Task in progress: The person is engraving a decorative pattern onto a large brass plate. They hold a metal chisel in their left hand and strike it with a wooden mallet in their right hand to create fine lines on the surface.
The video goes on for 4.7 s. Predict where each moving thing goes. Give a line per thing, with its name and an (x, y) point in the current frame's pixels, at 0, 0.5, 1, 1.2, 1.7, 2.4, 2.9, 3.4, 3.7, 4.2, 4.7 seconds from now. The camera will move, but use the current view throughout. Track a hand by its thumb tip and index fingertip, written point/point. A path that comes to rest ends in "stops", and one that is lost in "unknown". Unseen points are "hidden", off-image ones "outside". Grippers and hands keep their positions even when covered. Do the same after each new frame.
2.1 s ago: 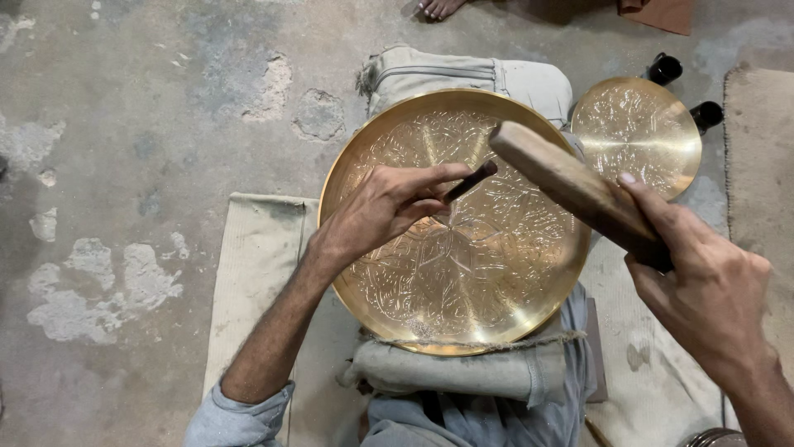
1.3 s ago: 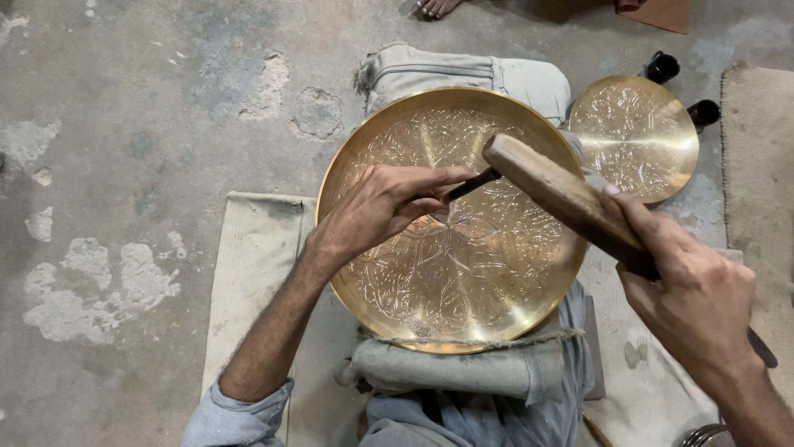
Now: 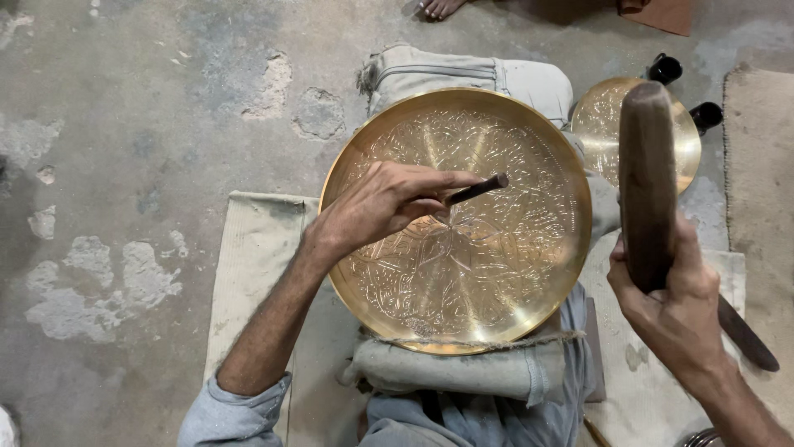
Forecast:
dark metal chisel: (471, 192) (456, 180) (454, 178) (452, 179) (450, 178) (452, 178) (452, 176) (450, 177) stops
wooden mallet stick: (648, 192) (640, 166) (590, 187) (582, 193) (578, 193) (623, 158) (609, 165) (600, 167) (642, 134) (633, 144) (622, 152)
left hand: (441, 219)/(476, 176) (435, 209)/(458, 165) (434, 207)/(456, 164) (434, 208)/(456, 161) (432, 206)/(451, 161) (434, 208)/(453, 162) (434, 207)/(452, 160) (432, 207)/(449, 160) stops
right hand: (617, 259)/(654, 203) (619, 241)/(647, 186) (649, 237)/(650, 177) (643, 246)/(630, 185) (637, 239)/(621, 175) (627, 219)/(658, 155) (627, 215)/(649, 155) (628, 212)/(646, 156) (618, 215)/(654, 152) (619, 219)/(654, 153) (625, 213)/(652, 151)

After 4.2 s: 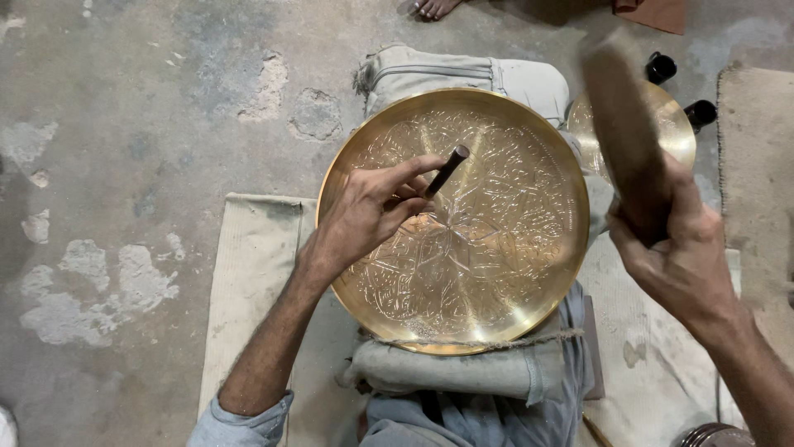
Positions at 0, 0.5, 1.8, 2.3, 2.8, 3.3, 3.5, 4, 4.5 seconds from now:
wooden mallet stick: (629, 143) (618, 150) (639, 123) (625, 134) (628, 134) (599, 159) (571, 178) stops
right hand: (616, 217)/(649, 152) (621, 211)/(647, 150) (618, 208)/(650, 146) (613, 204)/(630, 154) (617, 200)/(644, 152) (624, 203)/(637, 148) (621, 202)/(613, 161) stops

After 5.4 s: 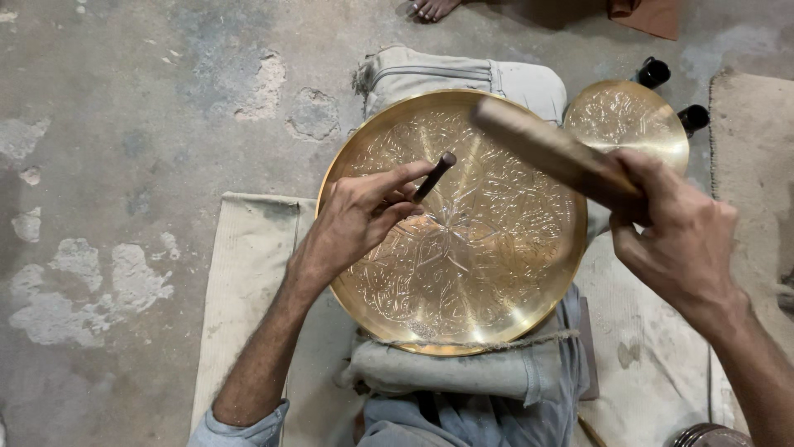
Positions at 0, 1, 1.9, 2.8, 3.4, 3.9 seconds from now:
wooden mallet stick: (574, 168) (564, 178) (586, 152) (603, 124) (556, 179) (603, 127)
right hand: (613, 202)/(620, 153) (613, 196)/(603, 159) (613, 202)/(620, 150) (598, 209)/(617, 160) (616, 215)/(597, 172) (603, 210)/(617, 162)

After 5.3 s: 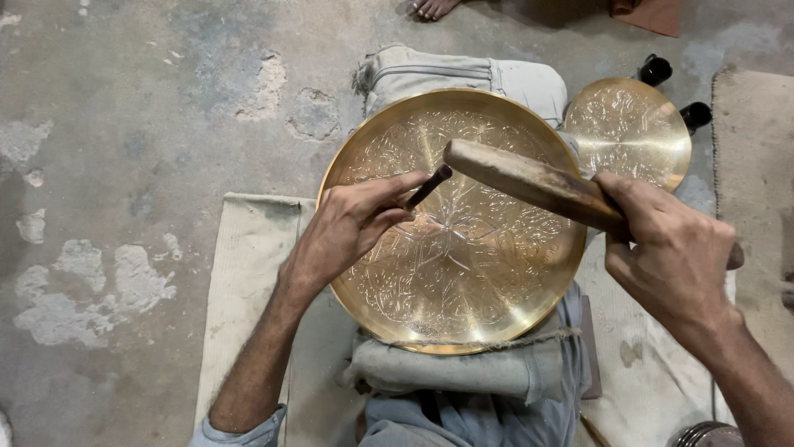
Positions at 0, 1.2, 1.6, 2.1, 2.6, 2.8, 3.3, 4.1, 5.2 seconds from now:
dark metal chisel: (426, 190) (266, 247) (309, 251) (327, 151) (346, 156) (377, 170) (446, 165) (464, 180) (460, 181)
wooden mallet stick: (558, 192) (651, 350) (653, 356) (648, 353) (644, 314) (651, 272) (686, 225) (637, 131) (539, 163)
left hand: (409, 221)/(425, 174) (291, 236)/(292, 222) (334, 239)/(317, 201) (353, 159)/(354, 112) (353, 162)/(353, 143) (390, 164)/(382, 151) (444, 195)/(447, 134) (447, 206)/(468, 163) (447, 205)/(467, 171)
right hand: (620, 222)/(607, 182) (569, 358)/(595, 348) (568, 357)/(594, 347) (560, 357)/(587, 346) (576, 339)/(583, 341) (598, 340)/(620, 313) (587, 311)/(605, 285) (590, 259)/(607, 232) (587, 238)/(615, 200)

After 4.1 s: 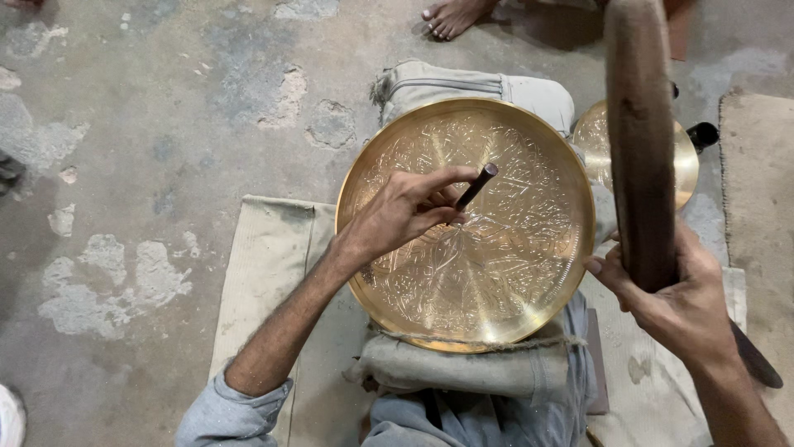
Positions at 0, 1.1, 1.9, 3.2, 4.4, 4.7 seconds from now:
wooden mallet stick: (643, 147) (547, 176) (556, 143) (528, 180) (563, 136) (558, 136)
right hand: (597, 271)/(614, 245) (594, 251)/(622, 214) (585, 240)/(604, 197) (600, 263)/(610, 221) (593, 228)/(619, 193) (596, 233)/(622, 199)

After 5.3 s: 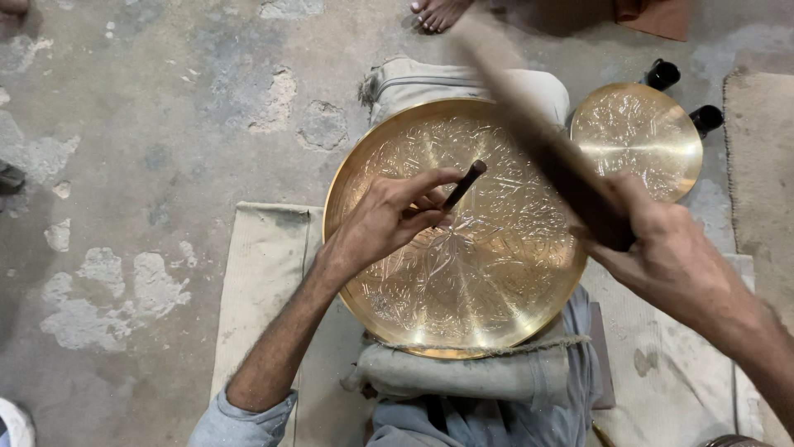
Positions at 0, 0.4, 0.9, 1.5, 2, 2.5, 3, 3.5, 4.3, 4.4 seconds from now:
dark metal chisel: (462, 187) (461, 188) (460, 190) (464, 190) (463, 188) (465, 189) (463, 190) (461, 194) (444, 185) (443, 184)
wooden mallet stick: (546, 140) (538, 151) (525, 169) (540, 147) (531, 165) (580, 111) (566, 137) (551, 156) (569, 144) (558, 158)
left hand: (445, 215)/(463, 177) (442, 214)/(461, 178) (443, 213)/(462, 178) (442, 220)/(462, 177) (445, 214)/(465, 176) (444, 217)/(465, 172) (445, 216)/(464, 175) (443, 221)/(461, 177) (439, 212)/(448, 167) (437, 211)/(445, 167)
right hand: (585, 235)/(601, 196) (592, 224)/(615, 190) (614, 240)/(621, 206) (601, 225)/(617, 185) (612, 234)/(625, 200) (606, 229)/(630, 174) (617, 224)/(635, 172) (621, 236)/(620, 180) (599, 228)/(621, 156) (603, 229)/(615, 154)

